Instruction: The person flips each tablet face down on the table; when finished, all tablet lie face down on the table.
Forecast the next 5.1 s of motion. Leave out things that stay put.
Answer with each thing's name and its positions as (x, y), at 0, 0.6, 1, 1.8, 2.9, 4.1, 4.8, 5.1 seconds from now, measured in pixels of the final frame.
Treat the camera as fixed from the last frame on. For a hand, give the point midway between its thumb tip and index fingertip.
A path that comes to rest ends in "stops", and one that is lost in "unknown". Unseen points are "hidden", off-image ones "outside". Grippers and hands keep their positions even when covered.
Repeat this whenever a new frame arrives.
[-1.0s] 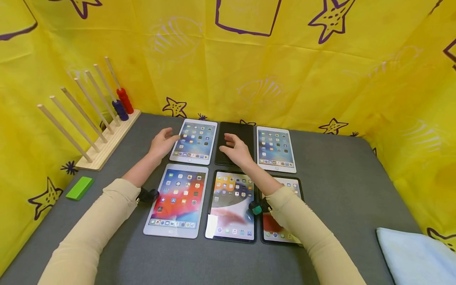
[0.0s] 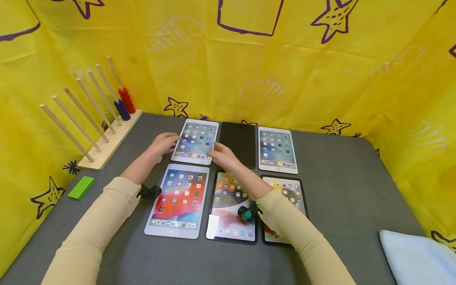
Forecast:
white and gold tablet: (196, 141) (195, 140) (193, 137) (201, 132) (209, 131) (217, 134) stops
left hand: (174, 136) (174, 137) (173, 132) (188, 124) (200, 121) (209, 143) (208, 145) (204, 146)
right hand: (207, 148) (206, 149) (203, 149) (191, 133) (201, 130) (214, 128) (223, 131) (222, 132)

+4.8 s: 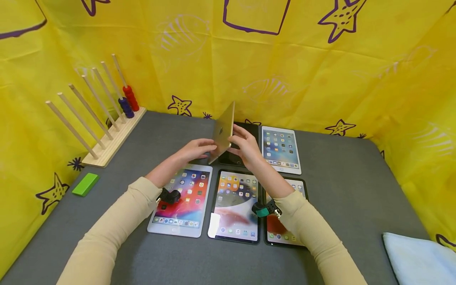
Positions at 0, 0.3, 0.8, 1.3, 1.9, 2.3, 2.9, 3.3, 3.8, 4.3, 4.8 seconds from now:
white and gold tablet: (223, 132) (220, 132) (214, 136) (207, 137) (200, 137) stops
left hand: (211, 144) (208, 145) (198, 144) (190, 143) (182, 142) (180, 141) (181, 141) (181, 142) (189, 137) (214, 144) (220, 148)
right hand: (227, 130) (226, 131) (224, 138) (219, 143) (213, 146) (211, 147) (210, 148) (210, 149) (220, 143) (249, 141) (254, 148)

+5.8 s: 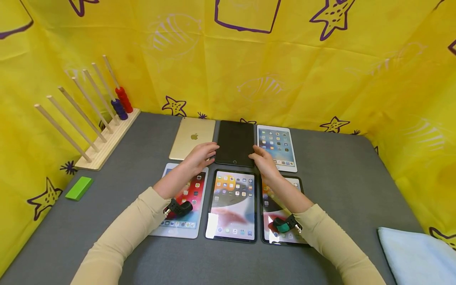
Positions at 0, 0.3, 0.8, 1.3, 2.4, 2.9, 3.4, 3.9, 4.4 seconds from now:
black and gray tablet: (236, 142) (235, 142) (229, 139) (228, 138) (232, 132) (228, 132) (229, 132) (231, 132) (234, 132)
left hand: (214, 145) (213, 144) (209, 141) (211, 140) (219, 134) (219, 132) (221, 132) (225, 134) (228, 145)
right hand: (249, 151) (249, 151) (242, 152) (232, 151) (223, 140) (223, 137) (225, 136) (229, 135) (234, 134)

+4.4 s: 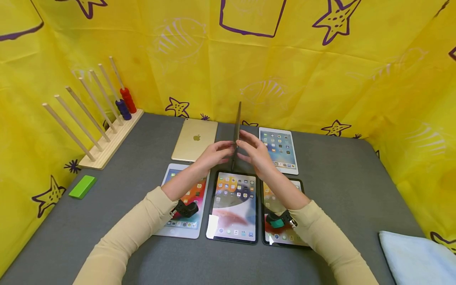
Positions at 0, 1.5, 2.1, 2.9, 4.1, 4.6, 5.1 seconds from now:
black and gray tablet: (237, 134) (243, 141) (238, 143) (236, 145) stops
left hand: (231, 146) (227, 157) stops
right hand: (236, 136) (257, 145) (255, 151) (251, 156) stops

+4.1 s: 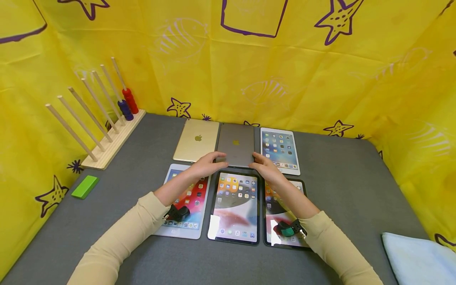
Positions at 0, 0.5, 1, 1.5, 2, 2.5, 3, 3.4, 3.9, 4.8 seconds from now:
white and gold tablet: (280, 150) (280, 150) (280, 150) (280, 150) (280, 150) (279, 150) (278, 149) (273, 146) (269, 142) (278, 140)
left hand: (224, 160) (224, 160) (226, 158) (246, 154) (260, 156) (260, 153) (260, 156) (258, 154) (259, 146) (274, 143)
right hand: (250, 159) (250, 159) (253, 158) (283, 154) (298, 160) (296, 162) (295, 162) (287, 162) (276, 161) (279, 141)

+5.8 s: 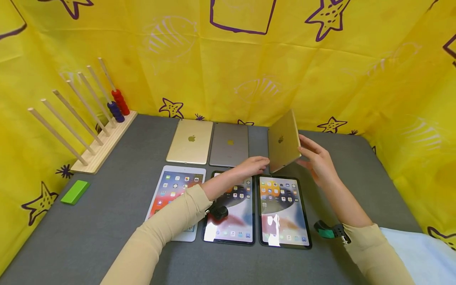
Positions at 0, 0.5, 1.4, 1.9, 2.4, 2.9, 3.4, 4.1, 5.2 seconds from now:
white and gold tablet: (284, 142) (278, 145) (271, 148) stops
right hand: (297, 140) (298, 150) (291, 160) (290, 160) (289, 160) (269, 154) (235, 170) (204, 195) (199, 196)

